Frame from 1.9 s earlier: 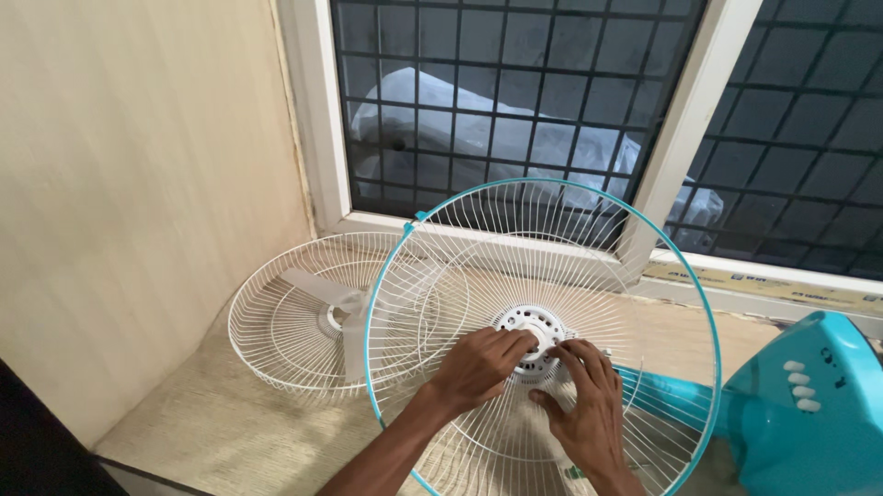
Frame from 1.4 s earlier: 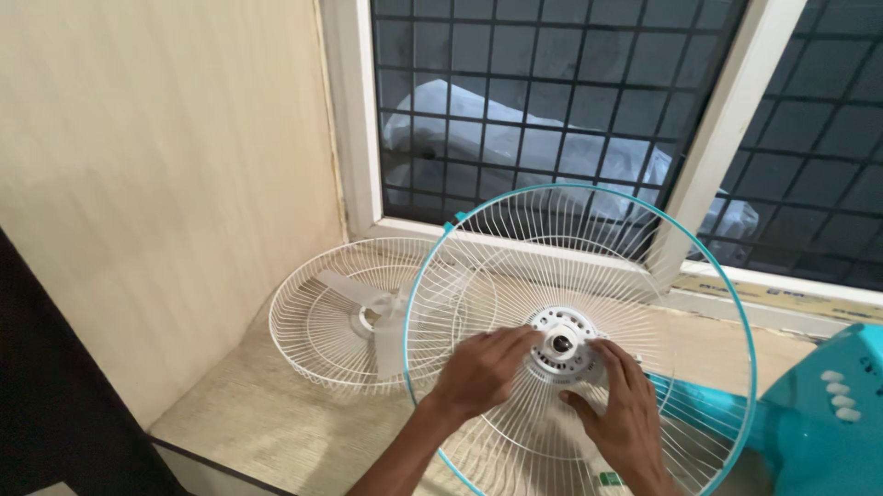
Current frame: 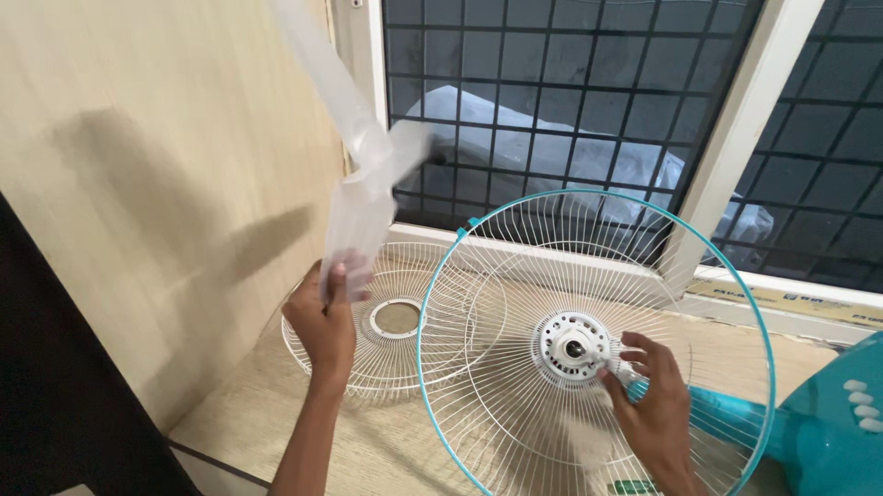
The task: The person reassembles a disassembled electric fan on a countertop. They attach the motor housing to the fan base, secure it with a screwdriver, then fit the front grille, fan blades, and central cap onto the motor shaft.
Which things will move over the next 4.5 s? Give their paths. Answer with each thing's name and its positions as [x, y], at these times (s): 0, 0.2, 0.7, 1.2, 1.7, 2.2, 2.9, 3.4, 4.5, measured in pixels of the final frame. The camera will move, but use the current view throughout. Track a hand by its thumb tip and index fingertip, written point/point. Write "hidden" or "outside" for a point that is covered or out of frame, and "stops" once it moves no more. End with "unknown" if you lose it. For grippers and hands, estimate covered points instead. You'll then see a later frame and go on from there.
translucent three-blade fan propeller: [370, 163] [466, 206] [585, 342] [605, 363] [591, 356] [586, 353] [586, 347] [586, 343] [580, 343]
left hand: [344, 265]/[354, 254] [411, 299]/[427, 297] [495, 389]/[508, 394] [499, 395]/[503, 390] [466, 349]/[469, 338] [475, 349]/[460, 329] [581, 381]/[578, 348] [581, 360]/[582, 343] [577, 348]/[579, 346]
right hand: [600, 370]/[629, 338] [624, 362]/[646, 337] [724, 335]/[722, 322] [611, 367]/[637, 351] [608, 358]/[618, 351] [600, 354]/[612, 347] [592, 350]/[624, 340] [590, 362]/[656, 331] [637, 377]/[645, 370]

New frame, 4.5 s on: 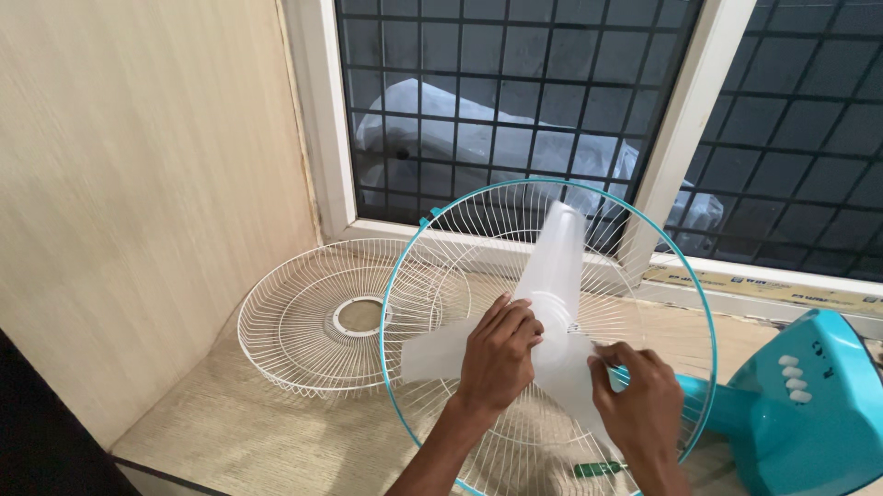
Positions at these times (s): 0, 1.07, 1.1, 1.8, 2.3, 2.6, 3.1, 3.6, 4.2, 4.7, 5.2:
left hand: [536, 335]/[537, 333] [533, 333]/[539, 331] [534, 333]/[540, 331] [535, 337]/[541, 335] [531, 335]/[541, 328] [531, 335]/[541, 330] [524, 337]/[538, 332] [531, 334]/[538, 330] [534, 331]/[538, 329] [535, 335]/[537, 309] [537, 344]/[531, 324]
right hand: [595, 361]/[603, 353] [581, 326]/[582, 312] [583, 329]/[587, 320] [572, 324]/[576, 318] [567, 331]/[574, 304] [571, 348]/[581, 330] [564, 349]/[573, 361] [579, 334]/[590, 287] [561, 392]/[575, 391] [712, 455]/[722, 452] [705, 491]/[717, 475]

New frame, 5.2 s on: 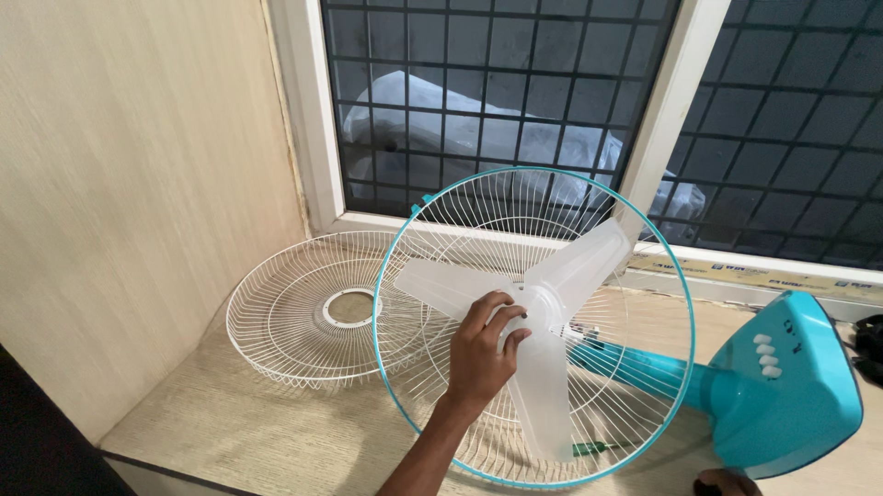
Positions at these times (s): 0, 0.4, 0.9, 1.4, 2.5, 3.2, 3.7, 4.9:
black round blade cap: [708, 488] [651, 388] [524, 308] [523, 314] [528, 311] stops
left hand: [527, 331]/[521, 312] [526, 330]/[516, 306] [519, 330]/[509, 300] [518, 338]/[515, 291] [524, 332]/[514, 308] [525, 328]/[528, 302] [539, 326]/[523, 311] [551, 316]/[522, 312]
right hand: [690, 471]/[701, 455] [645, 410]/[670, 383] [527, 323]/[544, 291] [527, 329]/[532, 285] [534, 329]/[550, 271] [577, 294]/[561, 247] [571, 298]/[555, 272] [567, 308]/[575, 277]

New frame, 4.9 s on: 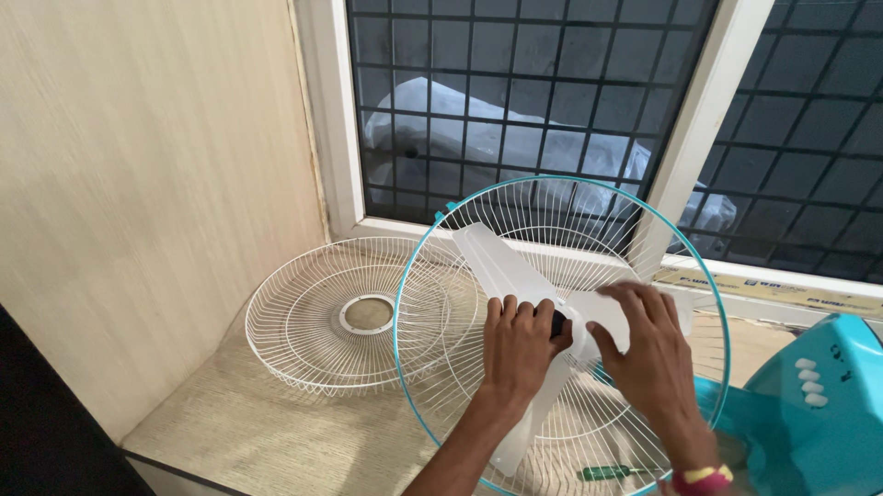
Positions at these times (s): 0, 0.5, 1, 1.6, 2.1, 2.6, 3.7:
right hand: [592, 324]/[601, 293] [607, 354]/[613, 338] [556, 388]/[575, 402] [605, 327]/[612, 313] [576, 388]/[581, 400] [588, 355]/[594, 356] [569, 371]/[581, 385]

